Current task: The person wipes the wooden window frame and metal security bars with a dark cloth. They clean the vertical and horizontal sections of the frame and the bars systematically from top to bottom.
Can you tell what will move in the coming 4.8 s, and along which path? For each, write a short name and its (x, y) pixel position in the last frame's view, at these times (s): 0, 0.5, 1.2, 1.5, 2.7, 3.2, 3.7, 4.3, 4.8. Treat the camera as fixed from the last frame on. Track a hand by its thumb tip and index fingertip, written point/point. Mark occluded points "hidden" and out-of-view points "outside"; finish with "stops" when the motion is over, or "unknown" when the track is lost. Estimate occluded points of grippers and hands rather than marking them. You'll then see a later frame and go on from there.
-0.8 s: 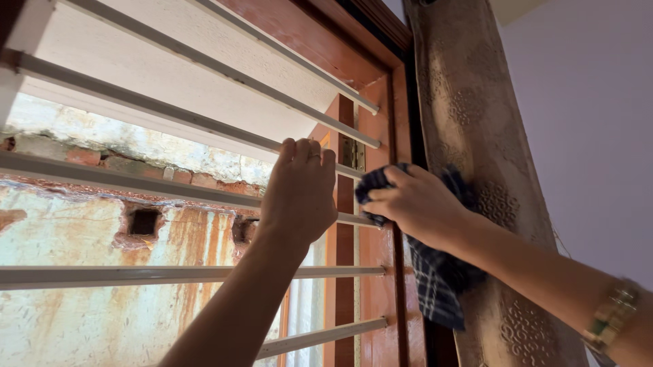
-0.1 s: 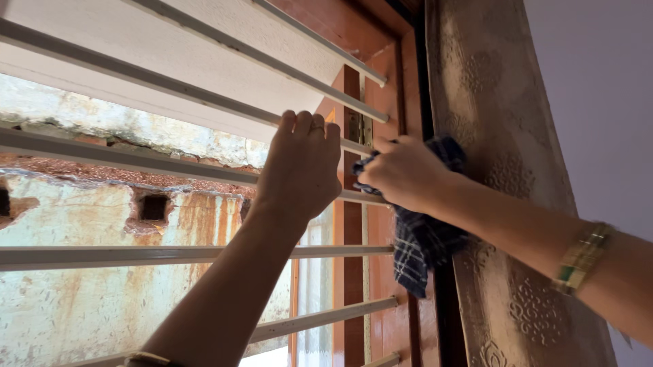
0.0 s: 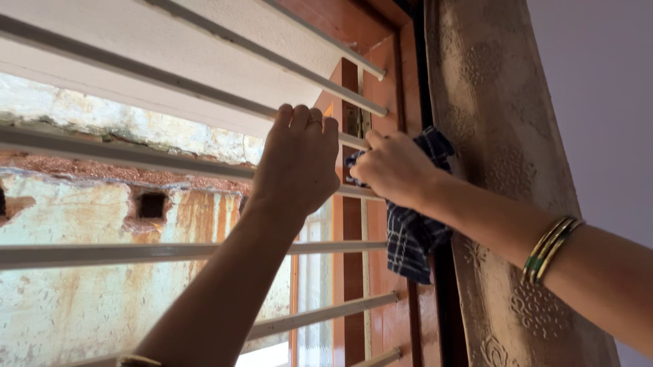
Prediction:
dark plaid cloth: (413, 209) (445, 256) (468, 295) (422, 268) (438, 339) (455, 363) outside outside outside
left hand: (317, 151)/(314, 131) (336, 176)/(322, 119) (335, 238)/(299, 234) (328, 251)/(299, 256) (283, 246)/(271, 223) (291, 262)/(283, 215) (310, 276)/(297, 223) outside/(325, 314) outside/(296, 364)
right hand: (368, 171)/(382, 173) (409, 208)/(399, 181) (419, 227)/(399, 218) (372, 221)/(376, 218) (387, 276)/(401, 280) (417, 298)/(411, 285) (381, 329)/(388, 332) (380, 332)/(398, 346) outside

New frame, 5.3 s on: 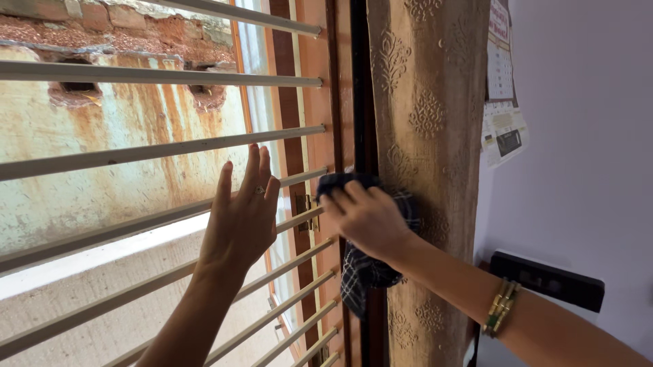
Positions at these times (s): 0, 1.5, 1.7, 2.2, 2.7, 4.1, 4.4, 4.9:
dark plaid cloth: (365, 243) (336, 265) (338, 272) (329, 263) (355, 293) (335, 317) (346, 326) (362, 349)
left hand: (265, 203)/(260, 183) (257, 206)/(255, 178) (260, 208)/(258, 179) (267, 217)/(262, 182) (270, 277)/(259, 264) (273, 286)/(260, 265) (278, 315)/(259, 283) (266, 320)/(255, 305)
right hand: (338, 205)/(329, 197) (320, 244)/(325, 234) (324, 248)/(329, 246) (311, 243)/(315, 239) (336, 274)/(333, 265) (319, 299)/(326, 295) (336, 320)/(325, 293) (359, 342)/(346, 321)

